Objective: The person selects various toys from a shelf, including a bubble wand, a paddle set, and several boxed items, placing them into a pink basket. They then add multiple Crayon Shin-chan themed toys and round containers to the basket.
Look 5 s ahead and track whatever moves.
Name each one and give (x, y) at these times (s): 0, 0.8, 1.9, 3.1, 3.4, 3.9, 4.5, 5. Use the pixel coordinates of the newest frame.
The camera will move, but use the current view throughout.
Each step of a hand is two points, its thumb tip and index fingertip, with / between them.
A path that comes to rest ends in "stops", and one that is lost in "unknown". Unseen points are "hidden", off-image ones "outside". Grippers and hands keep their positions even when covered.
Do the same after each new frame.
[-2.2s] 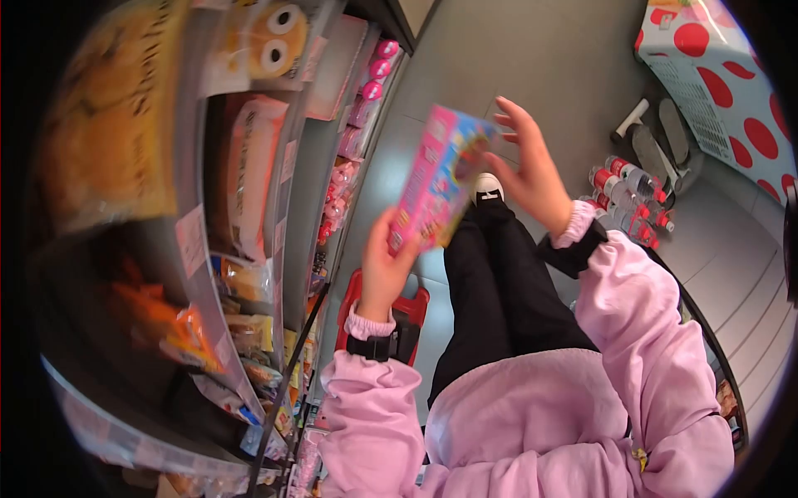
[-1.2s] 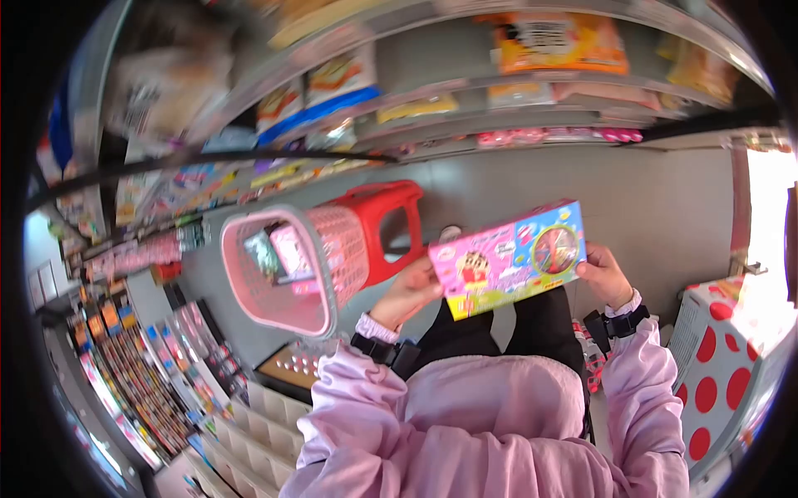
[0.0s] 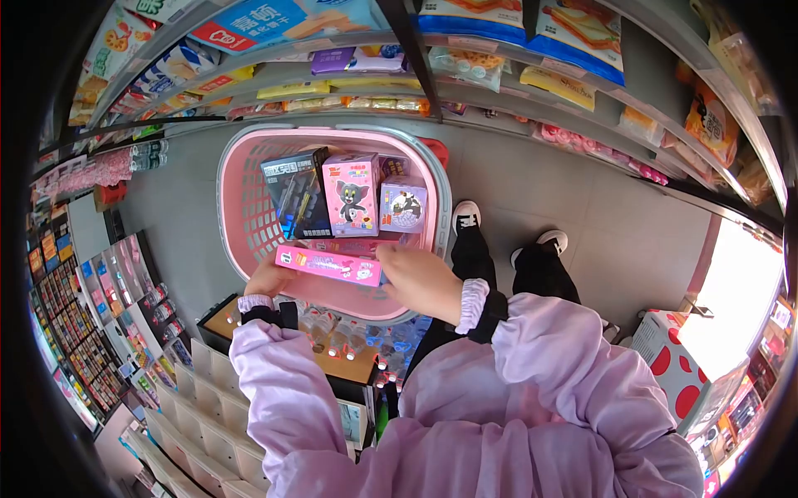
pink and blue Shin-chan toy box: (329, 261) (345, 262) hidden hidden hidden hidden hidden hidden
orange Shin-chan tube toy with pink head: (643, 171) (643, 171) (643, 171) (635, 166) (634, 164) (634, 167) (662, 218) (660, 259)
left hand: (298, 274)/(301, 246) (288, 258)/(283, 231) (664, 231)/(665, 227) (630, 169)/(630, 163) (634, 169)/(632, 166) (636, 170)/(633, 166) (658, 223)/(655, 219) (651, 266)/(646, 257)
right hand: (387, 283)/(389, 259) (416, 304)/(407, 286) (676, 276)/(678, 268) (637, 191)/(642, 184) (632, 181)/(638, 174) (632, 181)/(636, 173) (649, 233)/(650, 228) (649, 289)/(647, 278)

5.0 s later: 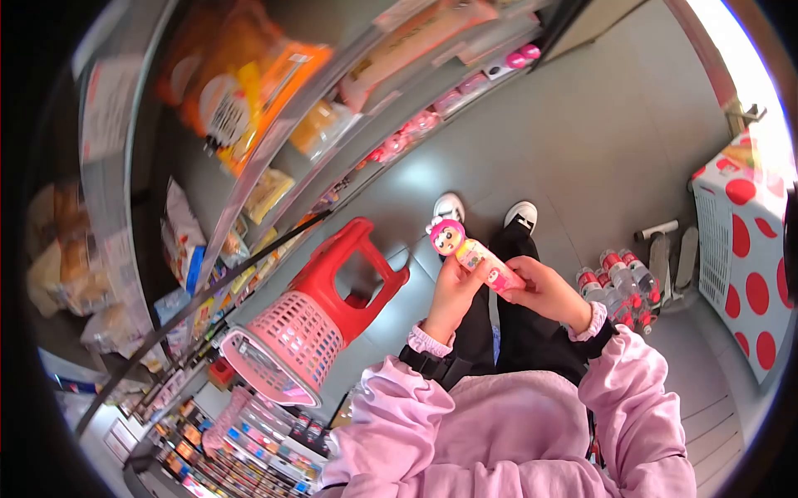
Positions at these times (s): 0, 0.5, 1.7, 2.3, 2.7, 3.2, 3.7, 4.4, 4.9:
orange Shin-chan tube toy with pink head: (474, 255) (320, 334) (239, 366) (251, 353) (259, 345) (262, 352) stops
left hand: (485, 262)/(481, 249) (354, 328)/(347, 310) (255, 355)/(257, 351) (267, 346)/(271, 344) (278, 343)/(281, 343) (258, 375)/(260, 371) (350, 324)/(355, 313) (521, 173)/(523, 166) (512, 109)/(505, 105)
right hand: (507, 293)/(506, 273) (378, 347)/(372, 323) (268, 364)/(256, 355) (281, 368)/(274, 357) (283, 370)/(284, 361) (287, 410)/(279, 405) (406, 344)/(393, 330) (577, 197)/(576, 180) (552, 139)/(550, 126)

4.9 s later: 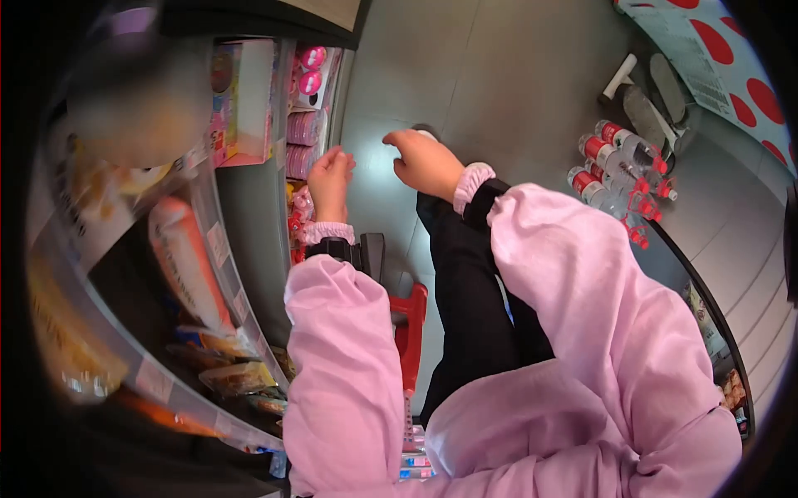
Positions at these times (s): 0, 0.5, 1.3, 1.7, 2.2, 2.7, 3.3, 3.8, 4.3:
pink Shin-chan tube toy with pink head: (309, 82) (308, 88) (304, 91) (311, 116) (399, 234) (423, 418) (399, 482) outside (356, 469)
left hand: (342, 153)/(336, 147) (327, 95)/(316, 91) (317, 84)/(314, 84) (326, 113)/(326, 112) (422, 225)/(427, 214) (451, 375)/(448, 360) (416, 455)/(412, 449) (390, 484)/(382, 478) (365, 446)/(359, 439)
right hand: (401, 158)/(388, 141) (359, 111)/(347, 94) (340, 95)/(325, 76) (343, 112)/(334, 94) (448, 242)/(444, 215) (478, 380)/(463, 364) (434, 461)/(413, 462) (413, 493)/(389, 494) (387, 463)/(373, 458)

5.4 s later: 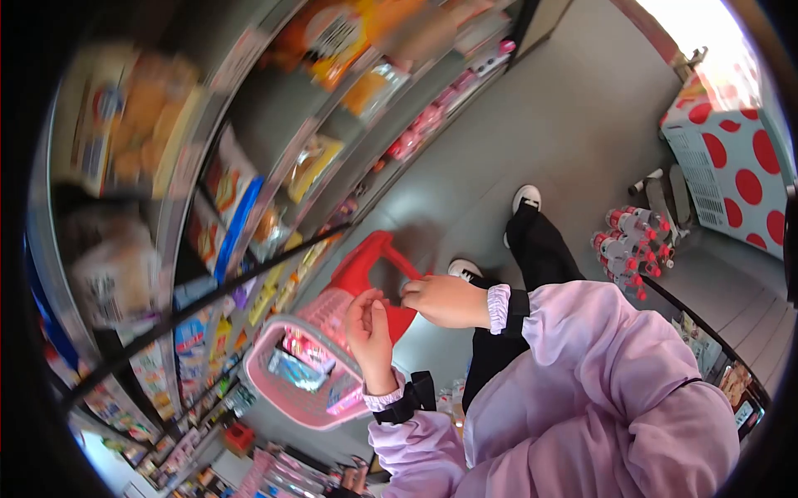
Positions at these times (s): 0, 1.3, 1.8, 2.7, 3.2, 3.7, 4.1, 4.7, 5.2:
pink Shin-chan tube toy with pink head: (506, 47) (506, 47) (506, 47) (493, 53) (490, 59) (511, 70) (542, 89) (571, 140) (483, 208)
left hand: (378, 303)/(374, 292) (512, 92)/(506, 93) (498, 76)/(496, 71) (501, 80)/(497, 67) (493, 83)/(492, 73) (510, 88)/(508, 79) (538, 113)/(534, 102) (578, 174)/(567, 161) (486, 219)/(485, 213)
right hand: (426, 311)/(414, 305) (542, 92)/(535, 92) (516, 61)/(525, 53) (501, 56)/(504, 53) (503, 56)/(507, 50) (523, 62)/(527, 57) (547, 88)/(546, 87) (574, 145)/(571, 141) (484, 208)/(488, 203)

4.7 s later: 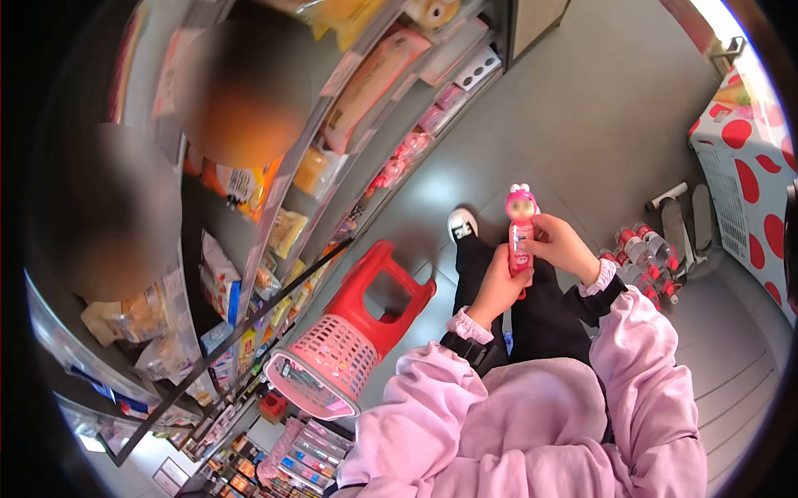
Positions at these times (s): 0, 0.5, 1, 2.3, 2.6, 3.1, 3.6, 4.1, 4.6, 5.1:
pink Shin-chan tube toy with pink head: (521, 239) (414, 308) (288, 399) (297, 379) stops
left hand: (529, 270)/(522, 250) (419, 314)/(423, 303) (303, 406)/(300, 397) (308, 387)/(304, 381) (375, 347)/(372, 336) (460, 244)/(461, 236) (446, 177)/(447, 175) (450, 135)/(450, 133) (448, 107)/(440, 100) (445, 108)/(438, 92)
right hand: (524, 245)/(527, 232) (416, 307)/(426, 295) (302, 411)/(297, 392) (342, 403)/(337, 396) (392, 353)/(390, 344) (488, 243)/(488, 233) (517, 184)/(517, 180) (490, 143)/(486, 135) (468, 119)/(465, 106) (445, 89)/(449, 96)

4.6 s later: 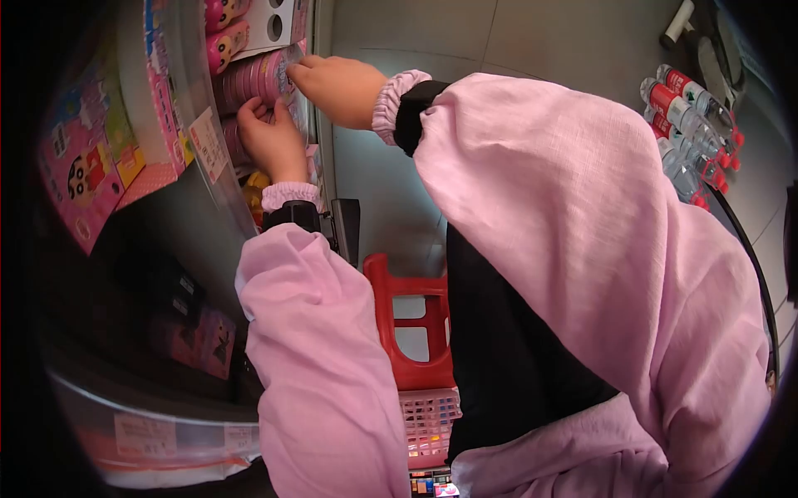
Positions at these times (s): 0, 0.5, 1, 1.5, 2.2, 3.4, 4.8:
round pink Shin-chan container: (286, 75) (275, 64) (271, 66) (269, 71) (425, 168) (507, 486) (398, 443)
left hand: (280, 100)/(260, 101) (280, 102)/(244, 93) (283, 107)/(246, 87) (286, 109)/(257, 93) (411, 202)/(406, 176) outside/(486, 496) (397, 452)/(390, 449)
right hand: (330, 96)/(303, 77) (246, 78)/(269, 76) (254, 77)/(270, 76) (255, 91)/(271, 93) (477, 170)/(490, 147) outside/(485, 496) (424, 469)/(409, 461)

